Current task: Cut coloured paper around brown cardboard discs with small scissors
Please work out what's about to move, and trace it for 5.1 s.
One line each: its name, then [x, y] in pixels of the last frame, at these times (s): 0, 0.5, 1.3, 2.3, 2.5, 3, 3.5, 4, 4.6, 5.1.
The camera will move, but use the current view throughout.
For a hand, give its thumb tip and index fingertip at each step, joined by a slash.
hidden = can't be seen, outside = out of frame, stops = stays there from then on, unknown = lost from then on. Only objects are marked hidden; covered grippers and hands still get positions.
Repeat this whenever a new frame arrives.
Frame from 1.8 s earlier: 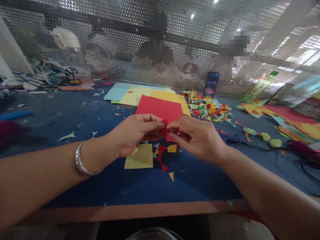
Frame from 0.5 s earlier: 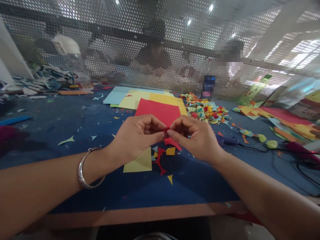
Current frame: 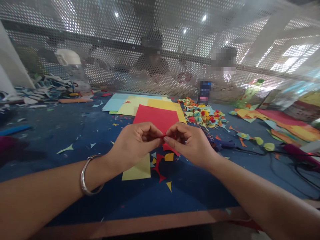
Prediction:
small folded red paper circle: [163, 137] [164, 135] [166, 132] [169, 130] [173, 131] [177, 127] [171, 132] stops
small folded yellow paper circle: [169, 157] [169, 157] [169, 157] [169, 157] [169, 157] [171, 153] [171, 134] [170, 133] [169, 130] [169, 130]
left hand: [168, 142]/[163, 139] [166, 140]/[163, 138] [167, 138]/[168, 134] [172, 132]/[168, 137] [173, 143]/[168, 145] [166, 155]/[168, 157] [167, 133]/[167, 136] [170, 131]/[166, 128] [171, 129]/[163, 128] [169, 131]/[162, 127]
right hand: [165, 140]/[167, 140] [166, 138]/[167, 140] [169, 133]/[168, 136] [169, 131]/[173, 133] [172, 128]/[176, 131] [177, 126]/[180, 129] [175, 133]/[176, 135] [174, 134]/[175, 138] [174, 135]/[172, 136] [174, 132]/[171, 132]

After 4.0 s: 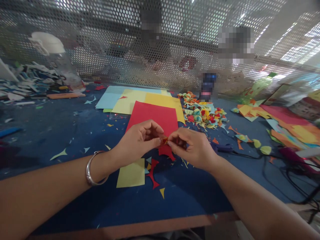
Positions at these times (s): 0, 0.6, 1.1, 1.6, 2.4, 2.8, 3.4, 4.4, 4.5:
small folded yellow paper circle: [166, 141] [164, 138] [164, 138] [166, 138] [167, 138] [167, 137] [164, 139] [164, 135] [162, 133]
left hand: [166, 140]/[162, 135] [167, 138]/[159, 135] [165, 140]/[158, 134] [167, 141]/[160, 135] [166, 146]/[165, 137] [168, 139]/[162, 138] [164, 139]/[160, 141] [162, 139]/[157, 144] [161, 137]/[157, 142]
right hand: [170, 142]/[171, 145] [169, 143]/[168, 144] [170, 140]/[167, 139] [169, 139]/[169, 137] [170, 138]/[173, 140] [170, 139]/[171, 141] [169, 141]/[168, 141] [178, 132]/[178, 137] [185, 127]/[186, 132]

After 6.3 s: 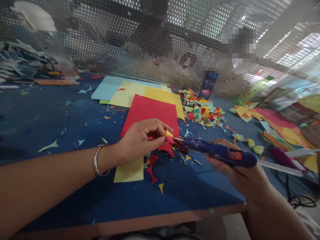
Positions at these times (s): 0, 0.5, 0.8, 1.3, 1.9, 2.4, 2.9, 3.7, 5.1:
small folded yellow paper circle: [169, 134] [170, 139] [170, 139] [170, 139] [171, 138] [172, 136] [166, 137] [168, 141] [168, 140]
blue hot glue gun: [220, 153] [214, 155] [214, 155] [215, 156] [215, 157] [225, 155] [215, 142] hidden [225, 160]
left hand: [166, 139]/[163, 142] [166, 142]/[164, 146] [166, 143]/[164, 146] [166, 143]/[165, 147] [170, 143]/[164, 147] [169, 142]/[162, 142] [164, 141]/[154, 141] [167, 146]/[160, 146] [173, 146]/[166, 138]
right hand: [209, 159]/[209, 160] [206, 161]/[205, 160] [203, 162]/[204, 160] [205, 162]/[205, 158] [206, 163]/[205, 157] [213, 159]/[213, 157] [222, 150]/[215, 141] [173, 143]/[172, 135] [173, 143]/[170, 144]

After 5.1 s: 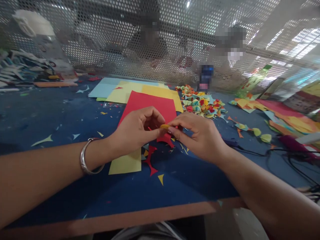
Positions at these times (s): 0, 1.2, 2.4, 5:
small folded yellow paper circle: [165, 127] [167, 123] [168, 119] [170, 124]
right hand: [170, 129]/[168, 132] [173, 124]/[173, 130] [175, 121]/[173, 125] unknown

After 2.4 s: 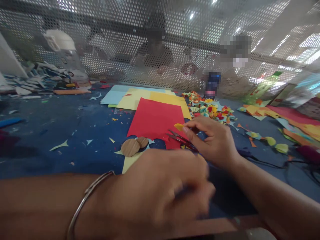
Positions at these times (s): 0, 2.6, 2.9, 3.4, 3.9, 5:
small folded yellow paper circle: [179, 127] [181, 131] [182, 130] [182, 130] [182, 131] [183, 134]
left hand: [185, 172]/[174, 176] [181, 128]/[178, 129] [182, 128]/[179, 129] [182, 127]/[179, 129] [182, 130]/[180, 131] [184, 132]/[180, 132]

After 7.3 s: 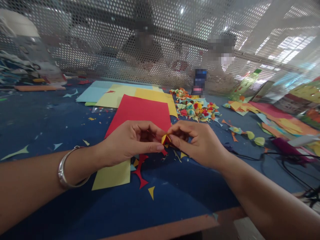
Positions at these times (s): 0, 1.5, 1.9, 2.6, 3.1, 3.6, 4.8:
small folded yellow paper circle: [166, 139] [163, 134] [166, 136] [162, 134] [162, 135] [160, 134] [162, 138]
blue hot glue gun: [221, 148] [221, 148] [221, 148] [221, 148] [213, 144] [208, 142] [204, 153]
left hand: [166, 149]/[164, 138] [161, 141]/[164, 124] [163, 144]/[169, 136] [162, 143]/[163, 121] [160, 139]/[162, 132] [158, 139]/[163, 131] [160, 144]/[168, 132]
right hand: [171, 138]/[170, 141] [167, 140]/[170, 147] [168, 141]/[174, 148] [166, 140]/[172, 148] [167, 137]/[170, 141] [217, 146]/[206, 138] [198, 160]/[201, 159]

